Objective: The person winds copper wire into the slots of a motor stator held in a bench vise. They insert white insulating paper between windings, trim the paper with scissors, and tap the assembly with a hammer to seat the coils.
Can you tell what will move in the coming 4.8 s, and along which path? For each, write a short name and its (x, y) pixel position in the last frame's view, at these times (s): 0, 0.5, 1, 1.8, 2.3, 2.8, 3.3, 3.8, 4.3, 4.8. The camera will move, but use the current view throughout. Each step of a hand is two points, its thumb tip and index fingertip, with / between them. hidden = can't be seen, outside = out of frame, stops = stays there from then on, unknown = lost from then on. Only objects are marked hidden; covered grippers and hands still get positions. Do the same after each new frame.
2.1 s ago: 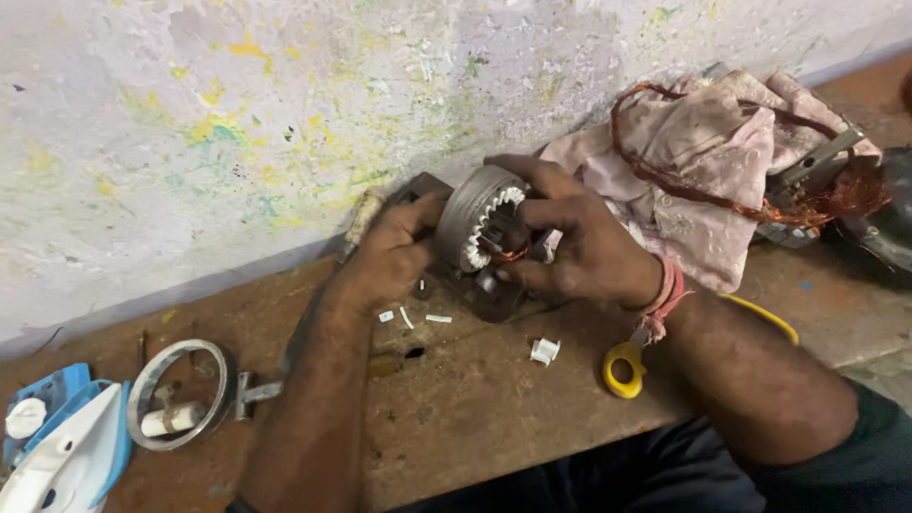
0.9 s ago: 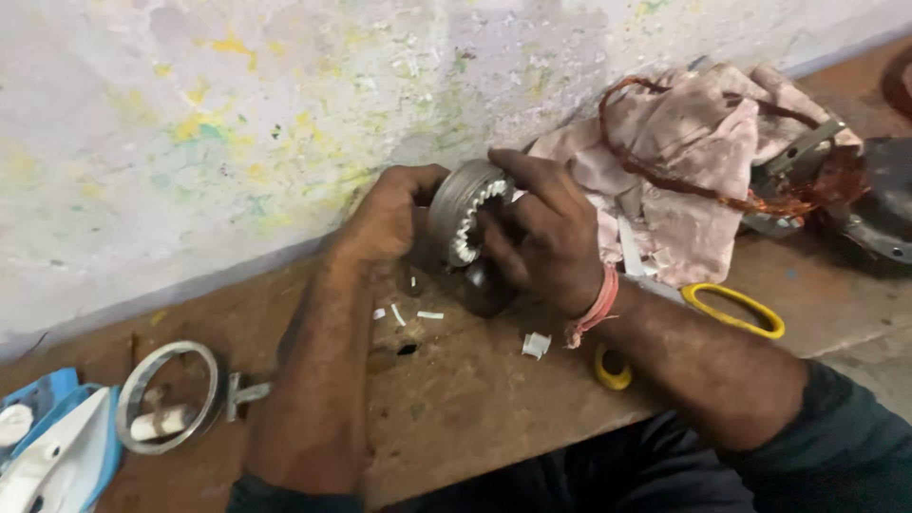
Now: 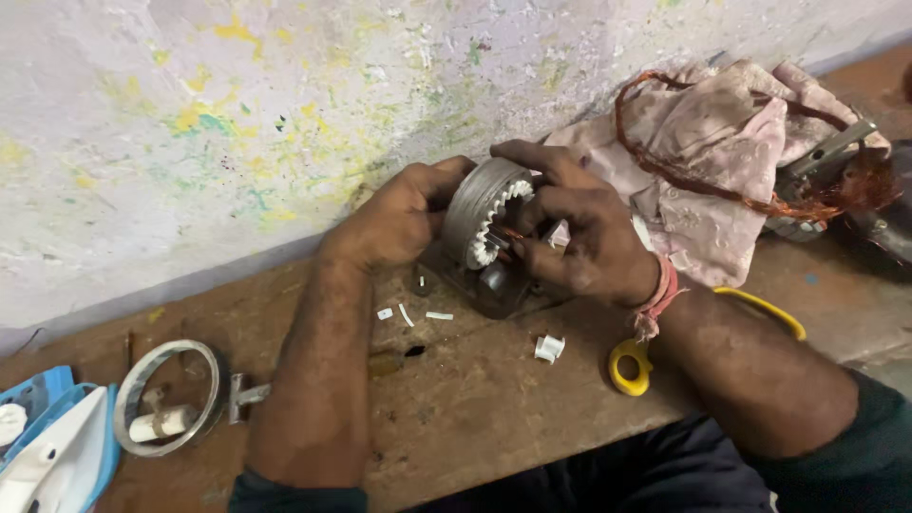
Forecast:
left hand: (458, 230)/(486, 169) (475, 219)/(506, 183) (455, 234)/(501, 202) (467, 228)/(496, 182) (461, 225)/(491, 197) (469, 222)/(473, 196) (464, 224)/(472, 197) (459, 230)/(476, 195) (463, 215)/(477, 190) (470, 220)/(490, 193)
right hand: (529, 252)/(530, 233) (516, 260)/(510, 232) (523, 270)/(517, 241) (510, 230)/(533, 217) (585, 166)/(577, 168) (575, 172)/(573, 163) (517, 296)/(506, 234) (513, 267)/(529, 251) (525, 267)/(543, 235) (528, 258)/(523, 228)

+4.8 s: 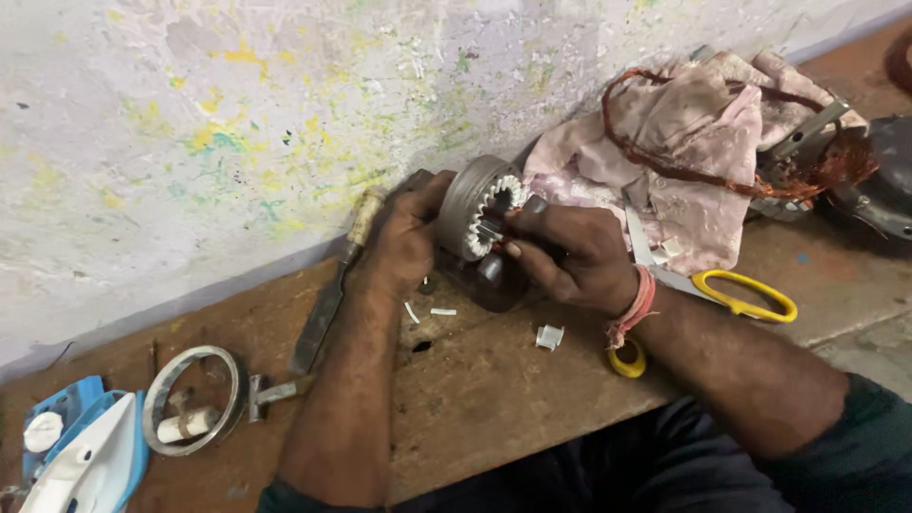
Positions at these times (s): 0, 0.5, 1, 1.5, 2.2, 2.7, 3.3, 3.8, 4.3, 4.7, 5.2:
left hand: (463, 217)/(481, 190) (462, 214)/(475, 178) (460, 218)/(472, 178) (457, 217)/(472, 188) (453, 194)/(472, 175) (465, 203)/(482, 179) (436, 204)/(476, 176) (467, 206)/(483, 185) (473, 209)/(489, 180) (421, 224)/(482, 173) (469, 186)/(496, 178)
right hand: (518, 249)/(512, 221) (519, 246)/(510, 231) (514, 248)/(518, 238) (513, 251)/(510, 229) (516, 251)/(514, 226) (533, 297)/(494, 222) (546, 284)/(496, 215) (536, 305)/(517, 232) (527, 290)/(485, 221) (525, 304)/(503, 214) (539, 310)/(530, 224)

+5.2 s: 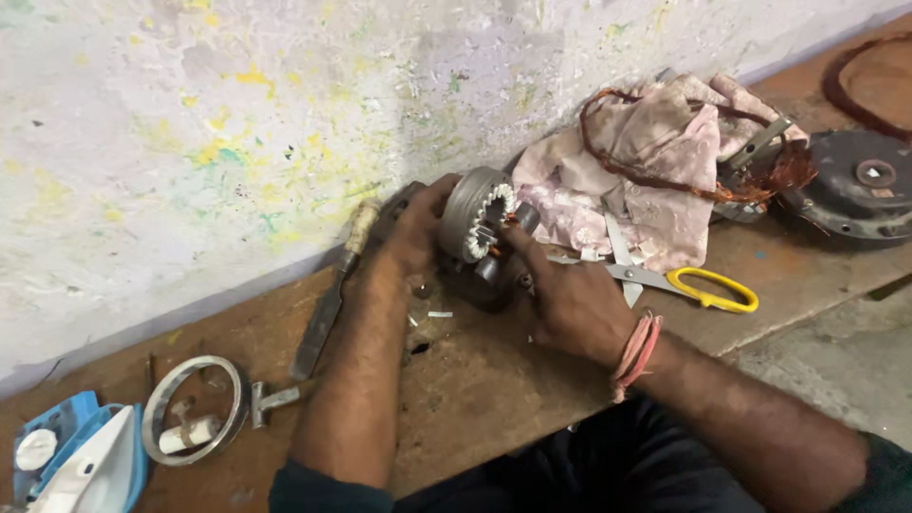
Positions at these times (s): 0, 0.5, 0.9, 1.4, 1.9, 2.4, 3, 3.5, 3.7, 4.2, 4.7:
left hand: (459, 192)/(482, 185) (471, 199)/(485, 178) (461, 210)/(482, 191) (480, 225)/(497, 199) (480, 223)/(499, 192) (485, 207)/(506, 186) (484, 203)/(501, 183) (482, 193)/(504, 183) (487, 204)/(502, 185) (472, 219)/(485, 206) (465, 216)/(478, 200)
right hand: (528, 301)/(517, 223) (531, 297)/(526, 223) (540, 296)/(547, 217) (513, 235)/(513, 192) (511, 237)/(515, 194) (514, 232)/(512, 199) (506, 223)/(509, 208) (534, 262)/(543, 224) (533, 269)/(515, 250) (525, 248)/(513, 246) (520, 256)/(517, 247)

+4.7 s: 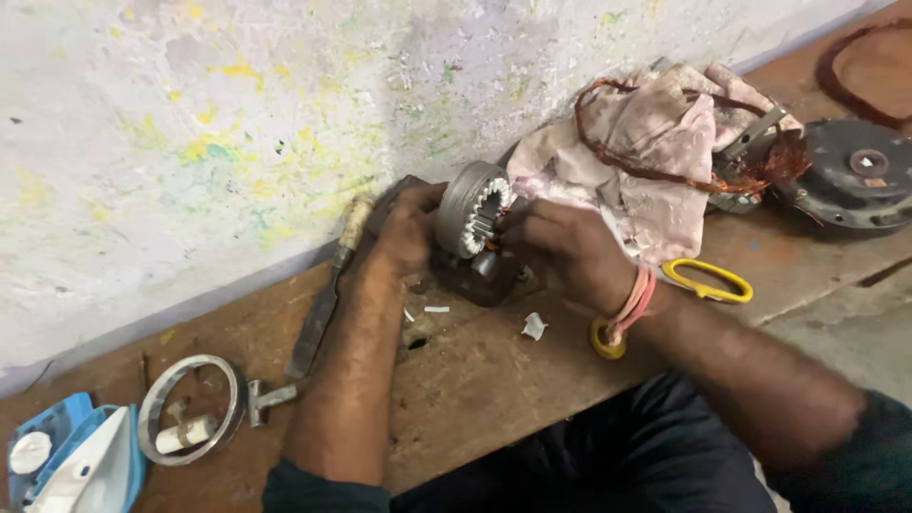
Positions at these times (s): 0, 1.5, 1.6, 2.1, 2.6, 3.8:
left hand: (457, 211)/(470, 195) (468, 214)/(479, 193) (468, 217)/(479, 193) (464, 210)/(475, 193) (459, 204)/(474, 195) (530, 313)/(532, 298)
right hand: (513, 252)/(509, 243) (509, 228)/(519, 180) (504, 225)/(501, 195) (506, 227)/(492, 202) (504, 222)/(493, 208) (569, 345)/(543, 311)

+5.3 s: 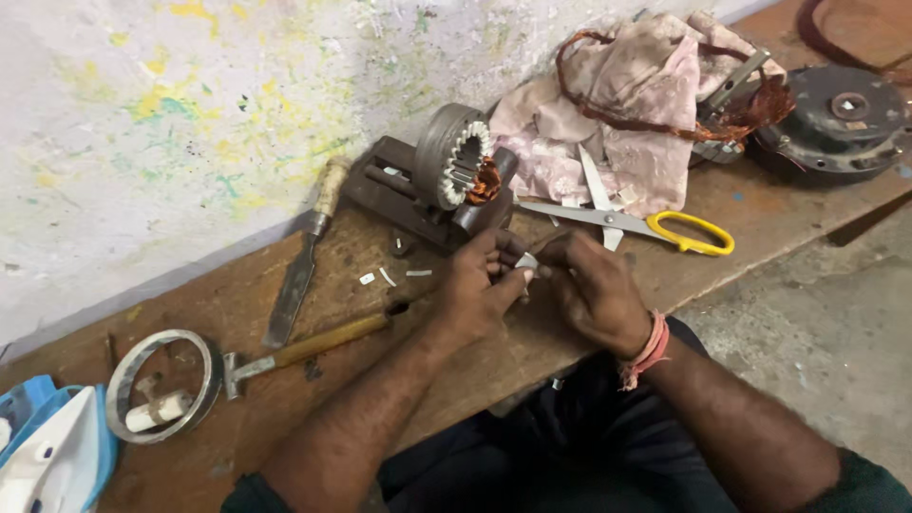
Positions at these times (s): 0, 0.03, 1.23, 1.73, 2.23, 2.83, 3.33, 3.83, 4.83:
yellow-handled scissors: (627, 222) (627, 222) (627, 222) (627, 222) (627, 222) (627, 222) (627, 222) (627, 222) (657, 265)
small white insulating paper piece: (526, 262) (527, 261) (538, 276) (532, 256) (529, 257) (531, 280) (524, 298) (533, 278) (524, 255)
left hand: (528, 270)/(525, 254) (528, 271)/(525, 253) (531, 278)/(528, 278) (524, 270)/(524, 268) (526, 273)/(527, 270) (527, 274)/(534, 259) (531, 272)/(536, 277) (527, 278)/(532, 262) (521, 260)/(525, 237)
right hand: (554, 272)/(545, 259) (554, 271)/(544, 258) (553, 259)/(558, 247) (542, 279)/(545, 254) (560, 265)/(548, 252) (558, 274)/(554, 271) (555, 295)/(551, 290) (553, 289)/(538, 264) (671, 348)/(695, 257)

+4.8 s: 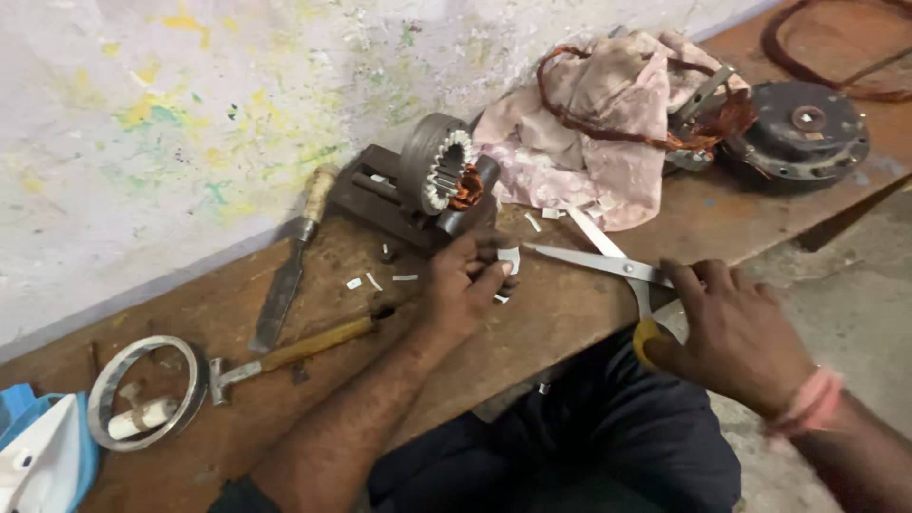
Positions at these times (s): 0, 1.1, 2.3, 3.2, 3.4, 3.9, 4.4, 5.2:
yellow-handled scissors: (634, 269) (594, 239) (591, 238) (609, 229) (605, 231) (600, 236) stops
small white insulating paper piece: (509, 261) (546, 129) (544, 131) (539, 129) (539, 128) (549, 127) (546, 133) (548, 134)
left hand: (505, 264)/(508, 243) (543, 134)/(540, 125) (543, 134)/(538, 125) (548, 130)/(557, 123) (544, 138)/(549, 118) (545, 135)/(537, 125) (544, 141)/(542, 142) (549, 141)/(544, 147)
right hand: (648, 347)/(668, 260) (627, 315)/(587, 243) (620, 305)/(589, 247) (655, 300)/(596, 235) (656, 300)/(593, 237) (651, 307)/(591, 240) (626, 318)/(589, 247) (633, 312)/(593, 247)

